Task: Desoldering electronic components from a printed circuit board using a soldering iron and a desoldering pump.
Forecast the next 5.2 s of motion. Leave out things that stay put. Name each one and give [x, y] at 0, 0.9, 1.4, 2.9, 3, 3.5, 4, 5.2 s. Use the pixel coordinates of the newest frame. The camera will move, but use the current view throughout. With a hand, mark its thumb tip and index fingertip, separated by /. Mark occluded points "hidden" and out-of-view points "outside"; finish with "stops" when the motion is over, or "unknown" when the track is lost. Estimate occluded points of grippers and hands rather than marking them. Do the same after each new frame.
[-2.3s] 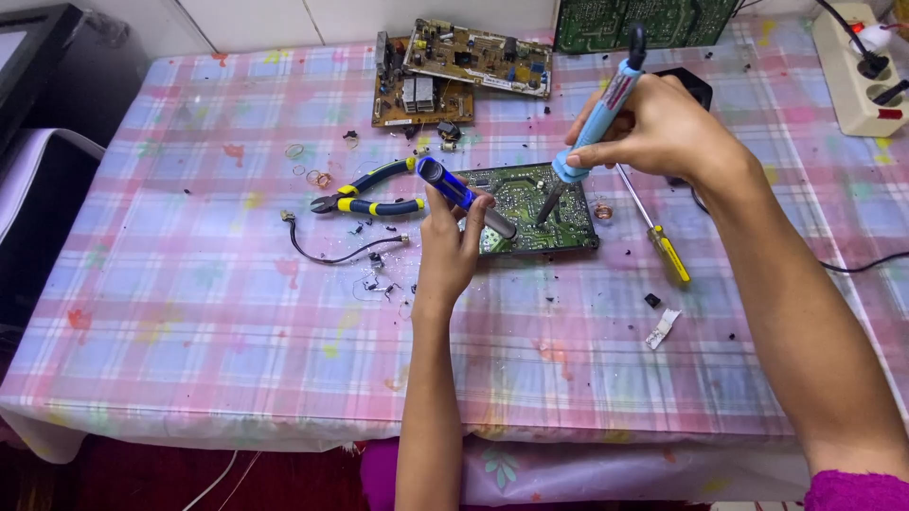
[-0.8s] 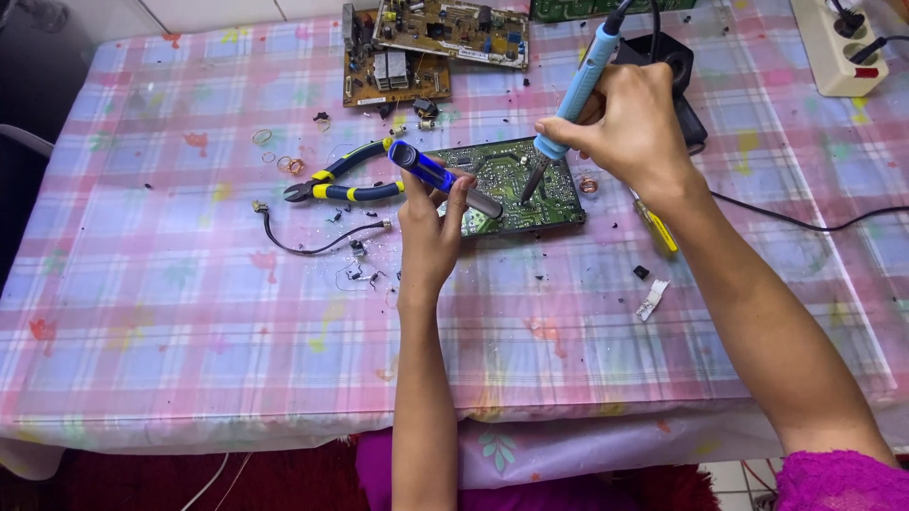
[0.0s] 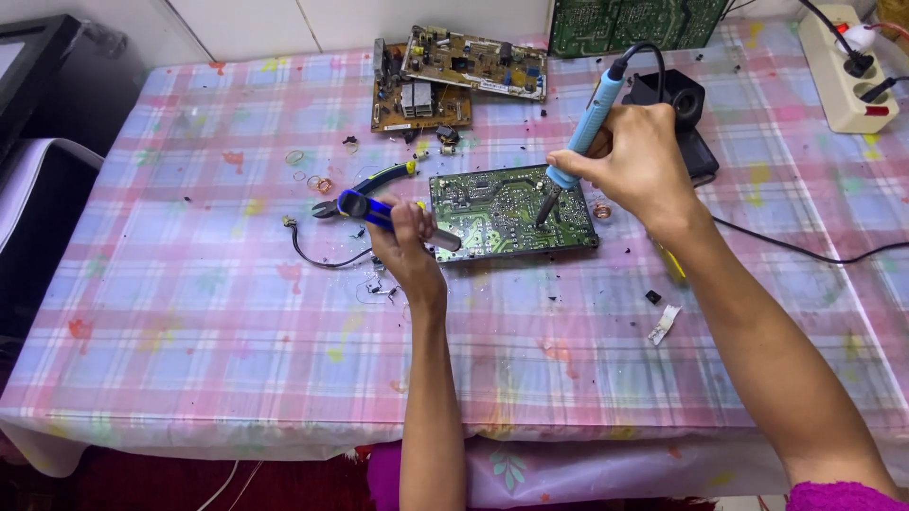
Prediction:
light blue soldering iron: [579, 143] [572, 141] [601, 152] [689, 179] [674, 187] [654, 196] stops
blue and silver desoldering pump: [401, 221] [377, 227] [471, 205] [502, 204] [486, 203] [462, 200] [458, 200] [452, 200]
left hand: [398, 206]/[404, 204] [399, 210]/[353, 210] [492, 206]/[467, 190] [519, 208]/[505, 192] [503, 207]/[489, 189] [479, 200]/[462, 186] [476, 202]/[457, 188] [468, 200]/[450, 186]
right hand: [554, 156]/[583, 163] [554, 160]/[567, 152] [583, 159]/[590, 149] [681, 167]/[685, 172] [665, 175]/[672, 179] [641, 185]/[649, 185] [645, 184]/[650, 190] [648, 180]/[653, 189]

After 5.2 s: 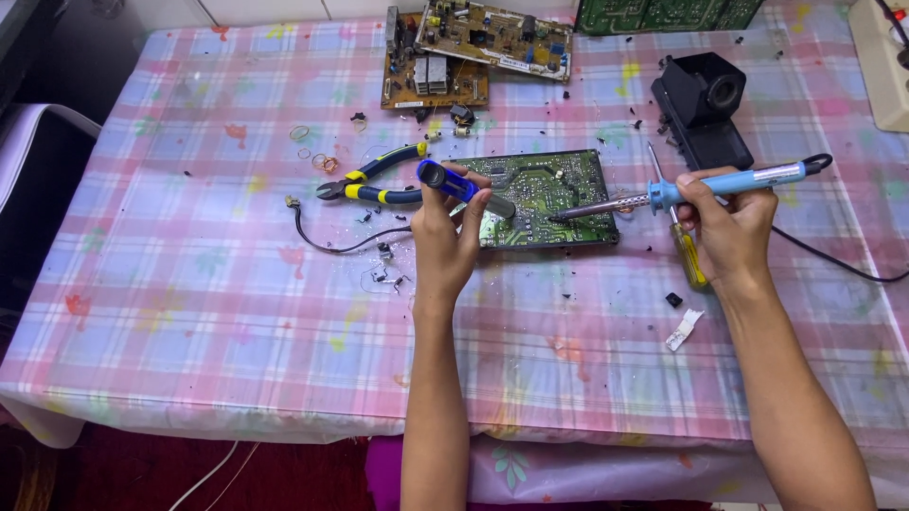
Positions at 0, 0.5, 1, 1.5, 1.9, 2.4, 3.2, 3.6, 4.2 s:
light blue soldering iron: [687, 190] [687, 191] [646, 142] [624, 132] [599, 130] [581, 129] [652, 142] [681, 186] [724, 174]
blue and silver desoldering pump: [467, 192] [467, 191] [467, 190] [414, 200] [393, 235] [383, 232] [474, 196] [503, 202] [534, 193]
left hand: [485, 193]/[466, 176] [484, 193]/[465, 175] [482, 188]/[463, 174] [416, 183]/[406, 168] [370, 241]/[408, 234] [392, 232]/[365, 235] [493, 199]/[464, 177] [522, 207]/[499, 185] [552, 206]/[540, 178]
right hand: [681, 177]/[686, 186] [681, 176]/[688, 185] [623, 152]/[629, 142] [602, 151]/[608, 141] [580, 158]/[579, 138] [561, 160]/[558, 134] [623, 161]/[635, 147] [672, 177]/[675, 172] [720, 158]/[720, 165]

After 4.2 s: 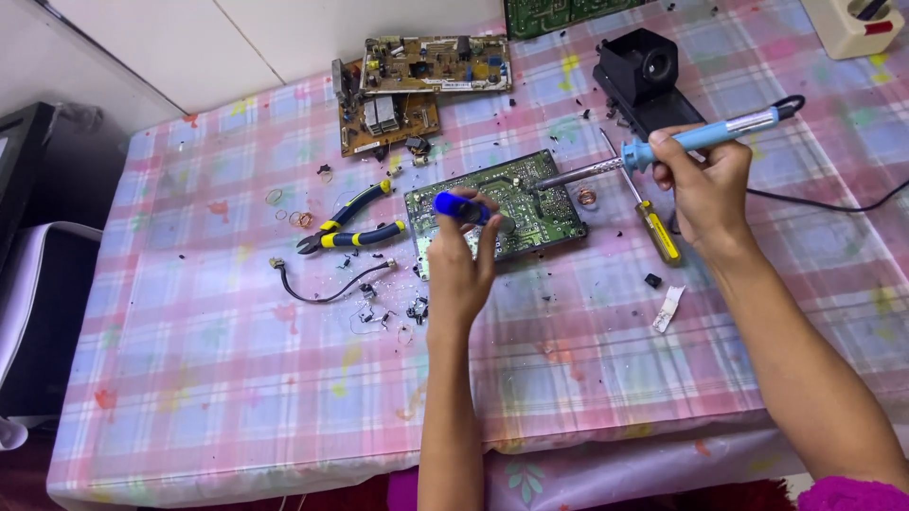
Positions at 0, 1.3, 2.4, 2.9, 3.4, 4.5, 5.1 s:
light blue soldering iron: [662, 149] [634, 171] [635, 174] [632, 176] [624, 171] [641, 174] [657, 169]
blue and silver desoldering pump: [476, 212] [414, 225] [374, 274] [369, 275] [366, 261] [459, 220] [509, 201]
left hand: [497, 220]/[478, 197] [424, 218]/[402, 211] [375, 264]/[348, 286] [365, 262]/[349, 278] [382, 242]/[354, 231] [471, 225]/[448, 205] [531, 211]/[503, 181]
right hand: [654, 135]/[656, 141] [620, 159]/[624, 162] [621, 162]/[626, 163] [622, 164]/[624, 168] [611, 157]/[615, 161] [631, 163]/[633, 165] [647, 159]/[649, 160]

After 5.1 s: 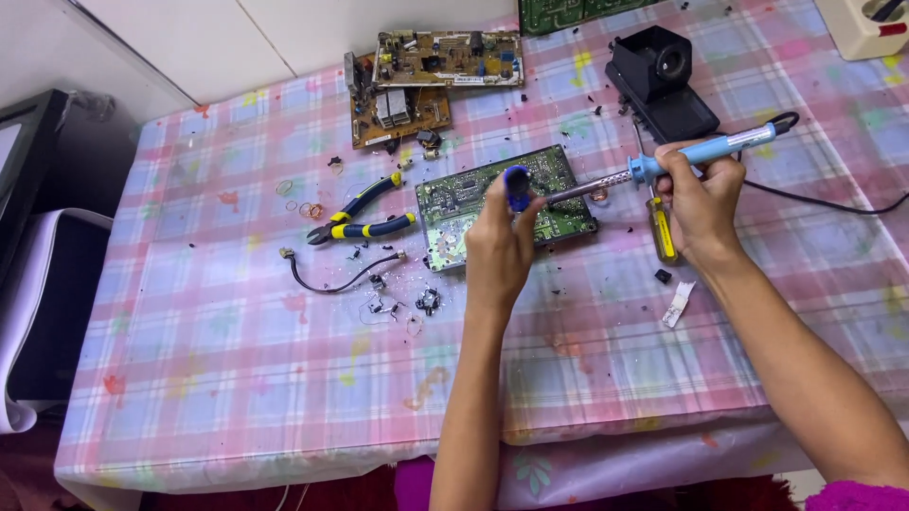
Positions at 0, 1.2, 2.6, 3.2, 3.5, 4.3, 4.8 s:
light blue soldering iron: [666, 163] [641, 171] [641, 173] [716, 127] [715, 128] [745, 117] [734, 119]
blue and silver desoldering pump: [520, 192] [384, 226] [426, 237] [398, 279] [388, 262] [381, 264] [401, 278]
small green circuit board: [504, 207] [504, 207] [504, 207] [503, 205] [508, 191] [493, 192] [506, 194]
left hand: [541, 201]/[514, 171] [389, 217]/[339, 212] [447, 244]/[442, 230] [434, 274]/[411, 230] [442, 239]/[419, 226] [414, 232]/[403, 229] [459, 277]/[429, 239]
right hand: [657, 153]/[659, 154] [641, 159]/[640, 162] [630, 165]/[635, 167] [709, 113]/[716, 121] [713, 112]/[718, 121] [749, 99]/[748, 109] [742, 102]/[743, 111]

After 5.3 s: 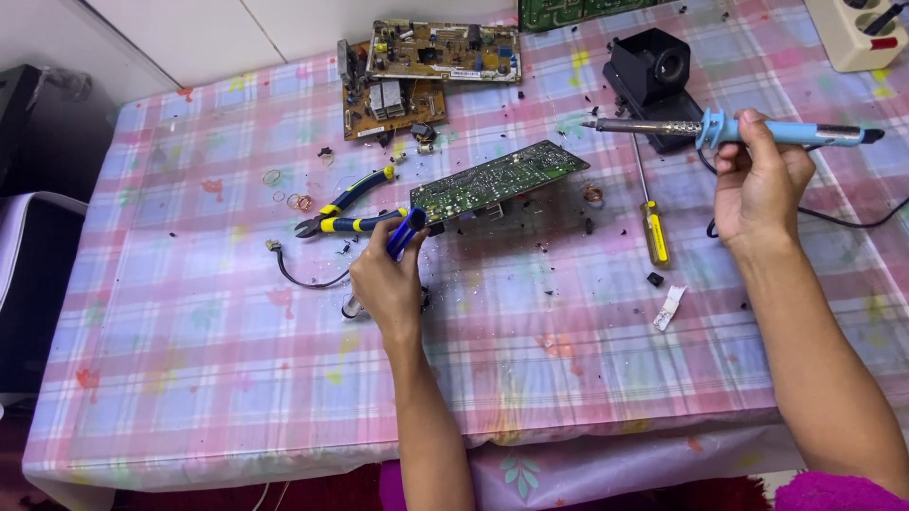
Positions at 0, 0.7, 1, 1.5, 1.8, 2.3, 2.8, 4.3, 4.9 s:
light blue soldering iron: [734, 131] [763, 122] [799, 86] [750, 95] [737, 103] stops
blue and silver desoldering pump: [385, 264] [382, 273] [385, 279] [391, 281] [389, 282] [386, 264] stops
small green circuit board: [497, 182] [497, 195] [498, 196] [498, 196] [498, 196] [496, 182] [481, 176] [474, 174] [469, 170]
yellow-handled screwdriver: [648, 202] [648, 202] [648, 202] [648, 202] [648, 202] [670, 175] [611, 204] [603, 209] [561, 236]
left hand: [425, 228]/[405, 227] [437, 262]/[402, 227] [436, 264]/[404, 226] [438, 267]/[415, 242] [434, 266]/[410, 241] [426, 233]/[407, 219] [412, 227]/[396, 221] [409, 234]/[399, 215] [407, 239]/[401, 227]
right hand: [742, 112]/[745, 121] [769, 106]/[771, 109] [805, 73]/[807, 76] [741, 92]/[768, 79] [657, 200]/[664, 182] [672, 187]/[663, 169] [625, 220]/[618, 207] [613, 214]/[616, 218] [575, 241]/[577, 241]

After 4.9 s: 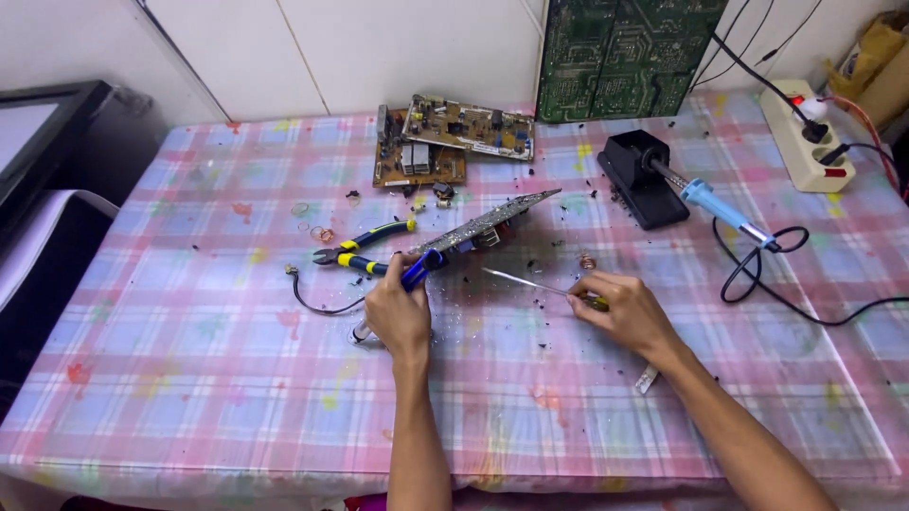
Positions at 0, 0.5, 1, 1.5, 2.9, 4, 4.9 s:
blue and silver desoldering pump: [398, 295] [397, 296] [393, 296] [395, 296] [391, 315] [381, 285] [390, 283]
small green circuit board: [483, 226] [484, 229] [484, 228] [484, 228] [482, 242] stops
yellow-handled screwdriver: [558, 292] [584, 266] [598, 271] [575, 271] [596, 296] stops
small copper wire coil: [587, 263] [587, 263] [587, 263] [587, 263] [587, 263] [587, 263] [544, 311]
left hand: [421, 277]/[418, 265] [420, 276]/[419, 265] [418, 277]/[416, 263] [418, 277]/[418, 263] [422, 305]/[413, 276] [381, 272]/[379, 269] [403, 281]/[396, 276]
right hand: [570, 299]/[572, 299] [593, 274]/[591, 276] [606, 277]/[606, 276] [580, 281]/[577, 274] [600, 309]/[597, 297] [615, 309]/[612, 298] [610, 312]/[605, 299]

